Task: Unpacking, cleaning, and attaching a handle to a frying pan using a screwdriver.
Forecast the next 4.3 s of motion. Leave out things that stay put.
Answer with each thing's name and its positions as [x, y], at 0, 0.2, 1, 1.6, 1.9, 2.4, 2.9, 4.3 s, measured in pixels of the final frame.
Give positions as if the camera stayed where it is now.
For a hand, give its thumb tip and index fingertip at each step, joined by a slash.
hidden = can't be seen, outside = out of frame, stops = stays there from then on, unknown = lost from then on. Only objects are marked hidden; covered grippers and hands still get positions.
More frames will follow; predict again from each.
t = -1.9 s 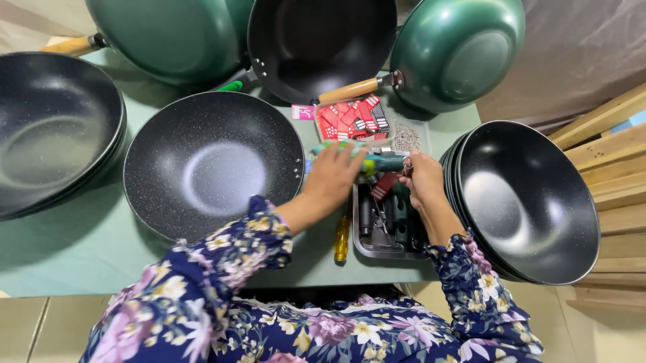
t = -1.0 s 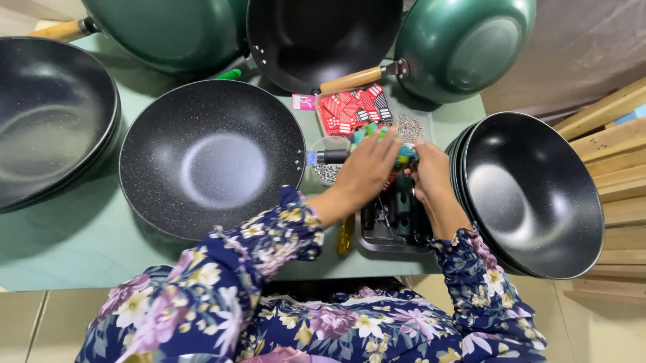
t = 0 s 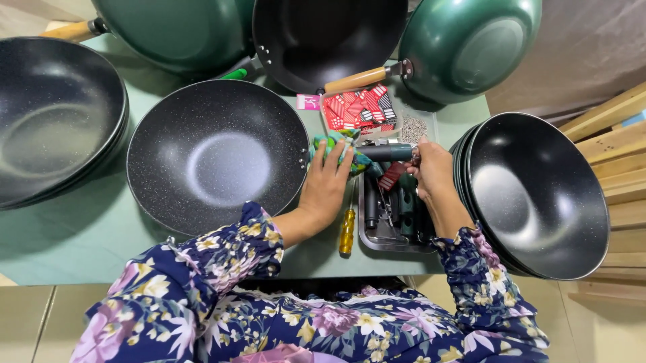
green and teal patterned cloth: [339, 151] [361, 146] [337, 150] [394, 143] [380, 148] [341, 151] [397, 143] [397, 149]
left hand: [337, 169]/[350, 150] [366, 160]/[379, 142] [332, 165]/[347, 146] [413, 163]/[418, 139] [379, 156]/[393, 139] [335, 172]/[352, 148] [401, 166]/[422, 144] [407, 154]/[415, 142]

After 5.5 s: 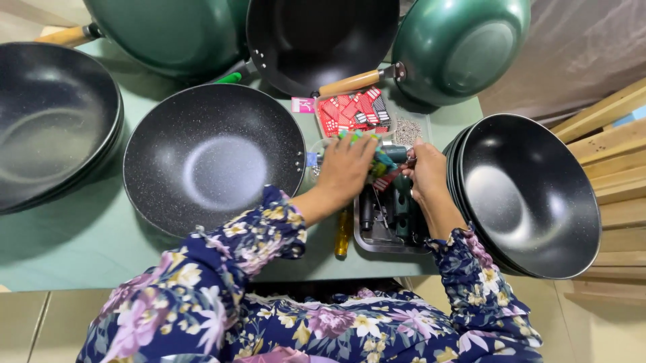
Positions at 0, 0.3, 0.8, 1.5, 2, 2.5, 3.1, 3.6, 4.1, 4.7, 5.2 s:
green frying pan with speckled interior and dark handle: [214, 161] [214, 163] [213, 162] [213, 163] [214, 162] [215, 163] [216, 162] [217, 161] [208, 164] [225, 155] [248, 172]
green and teal patterned cloth: [360, 150] [392, 151] [344, 157] [391, 149] [342, 152] [326, 151] [302, 170] [281, 207] [283, 180] [310, 64] [256, 121]
left hand: [372, 164]/[376, 139] [407, 155]/[402, 144] [346, 165]/[351, 142] [399, 159]/[410, 138] [339, 157]/[352, 141] [326, 169]/[340, 153] [293, 196]/[303, 169] [263, 222]/[270, 216] [263, 186]/[261, 176] [275, 65]/[285, 64] [235, 140]/[250, 96]
right hand: [418, 141]/[411, 153] [416, 142]/[412, 155] [416, 143]/[410, 154] [422, 139]/[412, 151] [408, 142]/[408, 152] [401, 146]/[405, 153] [399, 146]/[405, 151] [359, 175]/[358, 152] [375, 167]/[377, 155] [376, 185]/[373, 177] [361, 189]/[359, 176]

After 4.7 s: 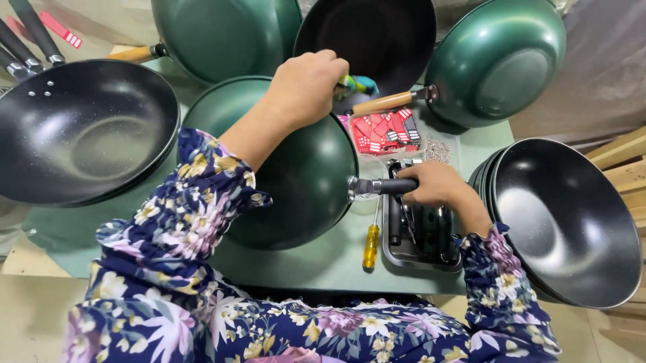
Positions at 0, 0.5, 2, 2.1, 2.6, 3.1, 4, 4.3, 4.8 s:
green frying pan with speckled interior and dark handle: [268, 164] [283, 181] [282, 178] [281, 177] [283, 180] [282, 181] [279, 172] [282, 167] [284, 173]
green and teal patterned cloth: [354, 86] [303, 135] [260, 197] [280, 193] [337, 144] [277, 115] [263, 204] [304, 175] [325, 127]
left hand: [322, 86]/[331, 85] [281, 151]/[300, 112] [269, 206]/[260, 174] [293, 203]/[290, 170] [341, 138]/[341, 132] [280, 110]/[280, 110] [286, 222]/[260, 189] [320, 186]/[323, 157] [328, 122]/[324, 114]
right hand: [408, 201]/[404, 193] [391, 205]/[389, 192] [394, 188]/[390, 175] [394, 186]/[391, 173] [399, 185]/[393, 173] [396, 186]/[390, 175] [393, 181]/[389, 171] [395, 181]/[391, 171] [401, 181]/[396, 170]

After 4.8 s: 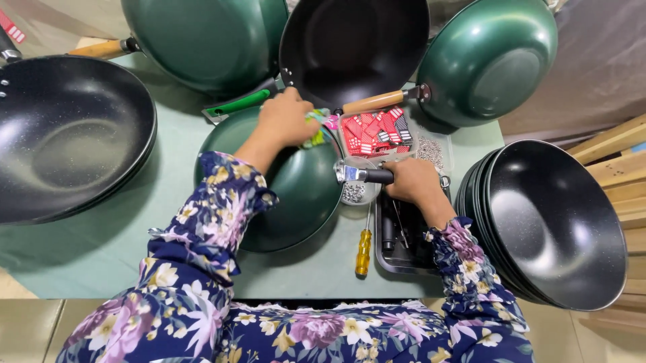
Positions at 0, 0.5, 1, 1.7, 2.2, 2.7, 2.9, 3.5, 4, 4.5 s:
green and teal patterned cloth: [312, 128] [229, 138] [258, 195] [253, 119] [212, 191] [281, 195] [309, 157] [259, 113] [204, 180] [264, 214]
left hand: [315, 124]/[310, 115] [225, 128]/[221, 122] [273, 208]/[265, 174] [264, 118]/[261, 107] [208, 193]/[188, 183] [302, 215]/[299, 180] [325, 174]/[327, 147] [267, 109]/[264, 103] [198, 175]/[188, 174] [288, 247]/[280, 208]

